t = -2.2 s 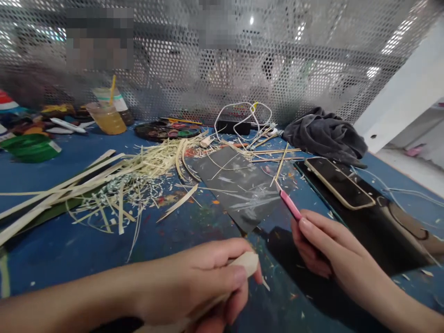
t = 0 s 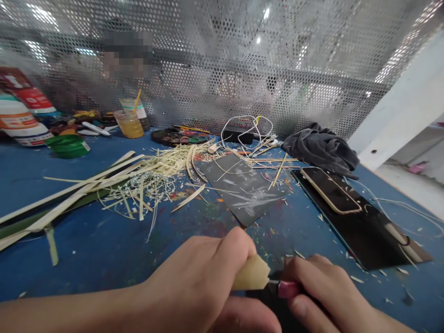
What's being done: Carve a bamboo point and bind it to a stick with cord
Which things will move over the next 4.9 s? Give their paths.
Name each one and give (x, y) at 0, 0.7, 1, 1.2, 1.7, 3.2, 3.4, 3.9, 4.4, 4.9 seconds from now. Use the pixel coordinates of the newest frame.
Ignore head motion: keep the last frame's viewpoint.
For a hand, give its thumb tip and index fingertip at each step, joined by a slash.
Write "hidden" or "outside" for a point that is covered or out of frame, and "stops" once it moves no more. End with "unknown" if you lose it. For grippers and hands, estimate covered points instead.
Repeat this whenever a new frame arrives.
pink utility knife: (287, 290) (284, 301) (283, 302) (283, 300) (283, 288) (285, 291) (287, 281) (302, 202) (290, 206) (291, 212)
wide flat bamboo strip: (246, 275) (252, 281) (253, 282) (252, 281) (250, 278) (246, 286) (243, 278) (202, 278) (221, 250) (225, 238)
left hand: (278, 324)/(248, 266) (282, 301)/(251, 286) (287, 302)/(250, 290) (288, 304)/(247, 291) (284, 280)/(243, 290) (291, 293)/(239, 303) (288, 282)/(237, 296) (244, 200)/(241, 242) (236, 205)/(248, 244) (239, 205)/(259, 250)
right hand: (290, 297)/(290, 309) (285, 310)/(293, 322) (284, 310)/(294, 326) (287, 313)/(292, 326) (286, 306)/(293, 314) (285, 311)/(293, 320) (285, 298)/(290, 314) (295, 204)/(305, 236) (286, 210)/(296, 244) (287, 221)/(297, 251)

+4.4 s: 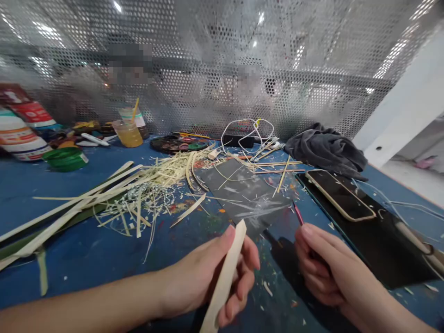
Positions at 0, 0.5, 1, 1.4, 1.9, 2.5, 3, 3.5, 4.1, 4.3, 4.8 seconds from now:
pink utility knife: (300, 218) (300, 222) (323, 299) (314, 330) (308, 330) outside outside (316, 326) (323, 260) (319, 267) (292, 237)
wide flat bamboo strip: (225, 276) (229, 260) (267, 275) (257, 300) (255, 304) (255, 330) (259, 324) outside (261, 280) (262, 287) (253, 300)
left hand: (240, 221)/(255, 265) (244, 222)/(268, 272) (273, 253)/(269, 313) outside outside/(250, 332) outside outside outside (290, 284)/(278, 311) (308, 301)/(279, 320) (303, 328)/(275, 317)
right hand: (296, 224)/(308, 261) (297, 234)/(309, 268) (328, 324)/(327, 331) outside outside outside outside outside (315, 278)/(324, 305) (313, 285)/(327, 313) (288, 243)/(304, 262)

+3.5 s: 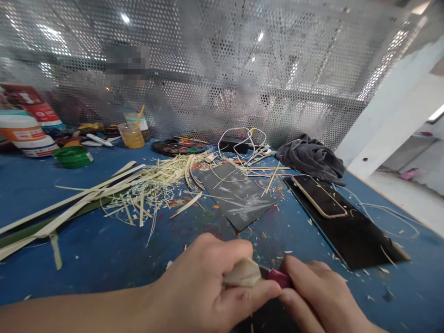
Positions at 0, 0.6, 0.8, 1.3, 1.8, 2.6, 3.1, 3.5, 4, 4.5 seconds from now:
pink utility knife: (279, 277) (291, 237) (289, 243) (273, 227) (261, 241) (258, 237) stops
wide flat bamboo strip: (236, 275) (241, 242) (241, 246) (235, 258) (211, 255) (181, 252) (175, 269) (262, 301) (257, 292) (260, 287)
left hand: (286, 283)/(227, 292) (258, 240)/(251, 262) (268, 248)/(251, 268) (266, 270)/(249, 269) unknown
right hand: (280, 291)/(287, 305) (282, 247)/(289, 269) (281, 254)/(290, 274) (268, 230)/(281, 246) (260, 244)/(272, 256) (254, 302)/(265, 314) (234, 331)/outside (266, 307)/(289, 316) (262, 305)/(299, 319) (268, 298)/(309, 331)

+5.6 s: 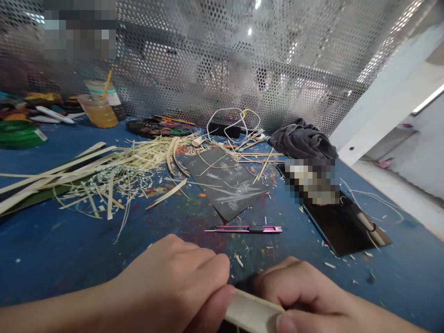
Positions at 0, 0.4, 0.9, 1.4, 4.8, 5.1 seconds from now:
wide flat bamboo strip: (243, 309) (242, 331) outside (240, 322) (118, 216) hidden
left hand: (230, 280)/(208, 311) (240, 323)/(205, 332) (235, 331)/outside (237, 307)/(208, 314) unknown

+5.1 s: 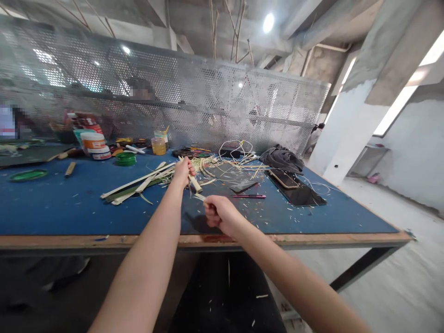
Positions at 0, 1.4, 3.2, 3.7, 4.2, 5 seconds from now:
small pointed bamboo piece: (201, 197) (249, 235) (276, 230) (277, 219) (259, 225) (272, 219)
right hand: (197, 191)/(196, 197) (250, 230)/(252, 240) (282, 229)/(278, 236) (281, 220)/(277, 225) (263, 227)/(257, 231) (273, 219)/(271, 220)

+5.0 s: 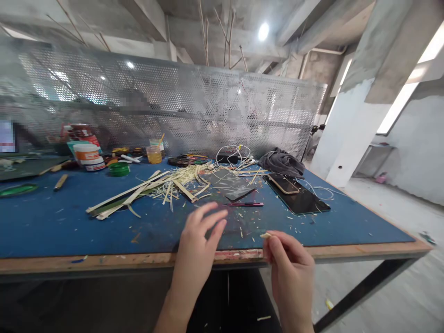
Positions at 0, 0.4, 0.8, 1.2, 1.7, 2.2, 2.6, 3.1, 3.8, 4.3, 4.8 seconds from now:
small pointed bamboo piece: (266, 236) (245, 246) (241, 251) (242, 250) (243, 250) (243, 255) (244, 254) (242, 251) (242, 252) (218, 197) (231, 230)
left hand: (221, 216)/(227, 210) (244, 245)/(246, 251) (240, 245)/(239, 259) (243, 245)/(246, 254) (245, 250)/(247, 253) (243, 256)/(247, 259) (243, 253)/(247, 259) (239, 253)/(245, 257) (237, 254)/(238, 260) (214, 201)/(192, 211) (227, 228)/(225, 228)
right hand: (266, 236)/(264, 236) (248, 255)/(249, 253) (244, 257)/(244, 246) (245, 249)/(245, 259) (244, 255)/(245, 267) (251, 252)/(251, 269) (262, 242)/(265, 242) (244, 251)/(242, 260) (248, 248)/(246, 257) (250, 230)/(249, 236) (236, 230)/(233, 236)

